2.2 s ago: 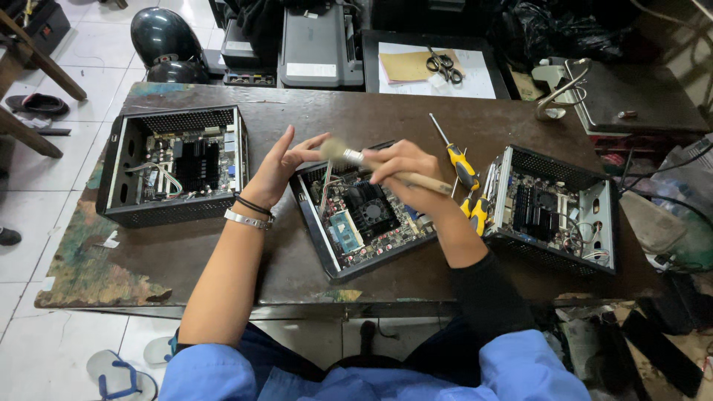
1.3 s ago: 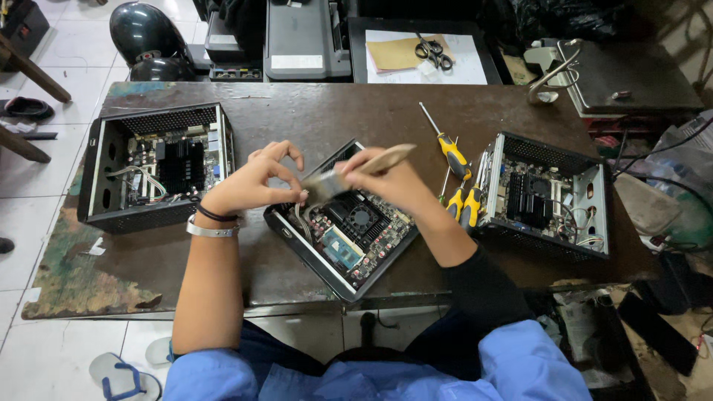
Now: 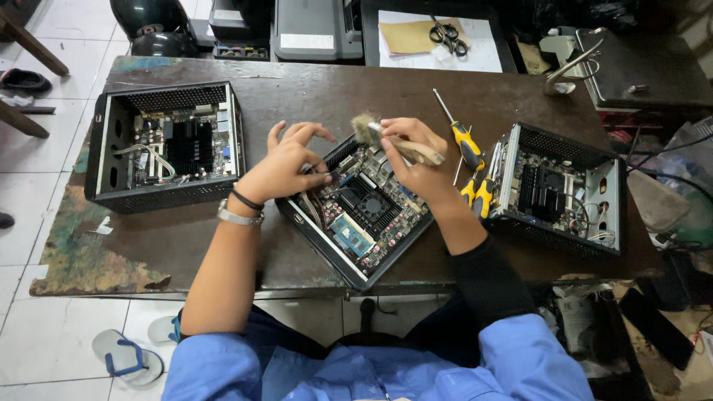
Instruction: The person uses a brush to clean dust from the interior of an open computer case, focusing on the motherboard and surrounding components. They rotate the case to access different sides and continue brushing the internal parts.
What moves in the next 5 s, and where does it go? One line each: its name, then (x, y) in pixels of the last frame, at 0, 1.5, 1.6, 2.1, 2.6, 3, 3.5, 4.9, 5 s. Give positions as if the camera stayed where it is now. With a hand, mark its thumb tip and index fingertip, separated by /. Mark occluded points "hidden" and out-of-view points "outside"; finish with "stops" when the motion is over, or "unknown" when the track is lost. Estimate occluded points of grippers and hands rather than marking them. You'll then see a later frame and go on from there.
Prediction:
wooden-handled paintbrush: (396, 141) (378, 146) (395, 135) (384, 152) (369, 163) (393, 132) (384, 137) (416, 129) (410, 134)
open black mini computer case with fan and blue module: (359, 214) (363, 184) (362, 184) (363, 185) (363, 184) (362, 182) (362, 184) (375, 183) (374, 182)
left hand: (329, 184)/(322, 181) (327, 133)/(321, 145) (326, 131)/(324, 146) (305, 119)/(321, 122) (305, 120)/(330, 137) (308, 119)/(326, 123) (304, 121)/(334, 121) (352, 164)/(338, 167) (352, 164)/(334, 169)
right hand: (382, 138)/(384, 137) (372, 146)/(366, 142) (396, 131)/(390, 133) (378, 153)/(374, 153) (362, 162)/(358, 164) (384, 136)/(380, 134) (374, 142)/(370, 144) (406, 127)/(409, 126) (397, 137)/(399, 138)

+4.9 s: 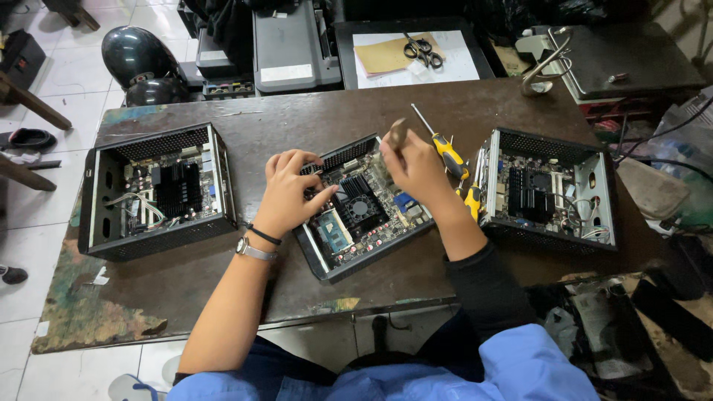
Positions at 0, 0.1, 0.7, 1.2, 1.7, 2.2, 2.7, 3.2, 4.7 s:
wooden-handled paintbrush: (391, 150) (386, 157) (385, 154) (384, 167) (383, 167) (347, 212) (346, 204) (348, 209) (351, 209)
left hand: (334, 191)/(321, 196) (334, 191)/(318, 198) (333, 187)/(315, 198) (333, 185)/(315, 198) (322, 191)/(323, 180) stops
right hand: (381, 150)/(385, 149) (373, 161)/(375, 162) (375, 154)/(376, 157) (370, 169)/(386, 177) (373, 166)/(387, 178) (334, 219)/(349, 220) (337, 219)/(351, 223) (337, 223)/(350, 226) (334, 209)/(350, 218)

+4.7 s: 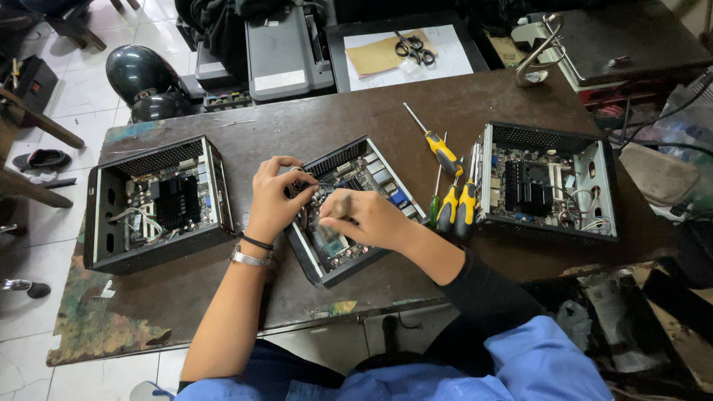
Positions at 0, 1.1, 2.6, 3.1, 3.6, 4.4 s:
wooden-handled paintbrush: (338, 215) (357, 181) (356, 173) (348, 184) (353, 177) (354, 175)
left hand: (316, 189)/(313, 183) (319, 193)/(319, 183) (325, 211)/(314, 213) stops
right hand: (320, 216)/(338, 224) (342, 180)/(359, 191) (345, 172)/(352, 173) (340, 185)/(337, 183) (343, 173)/(347, 181) (343, 173)/(350, 176)

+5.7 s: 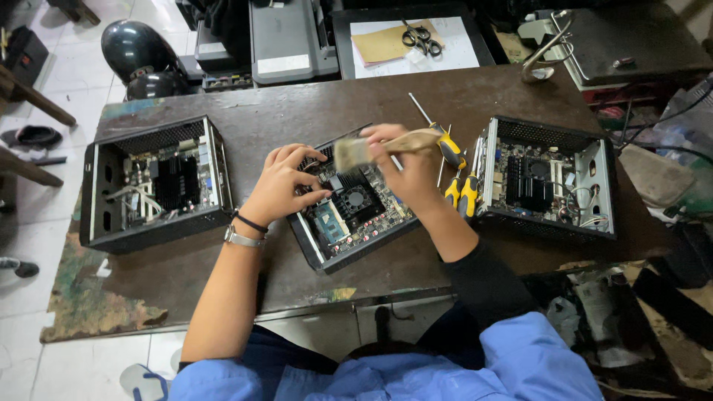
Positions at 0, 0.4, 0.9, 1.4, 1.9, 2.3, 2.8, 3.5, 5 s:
wooden-handled paintbrush: (384, 146) (352, 148) (380, 132) (344, 155) (332, 165) (340, 157) (359, 143) (357, 131) (357, 119)
right hand: (371, 147)/(372, 148) (339, 149)/(339, 148) (361, 136)/(370, 130) (333, 162)/(329, 160) (320, 172)/(319, 168) (326, 158)/(333, 166) (354, 149)/(355, 146) (341, 139)/(360, 142) (351, 120)/(360, 135)

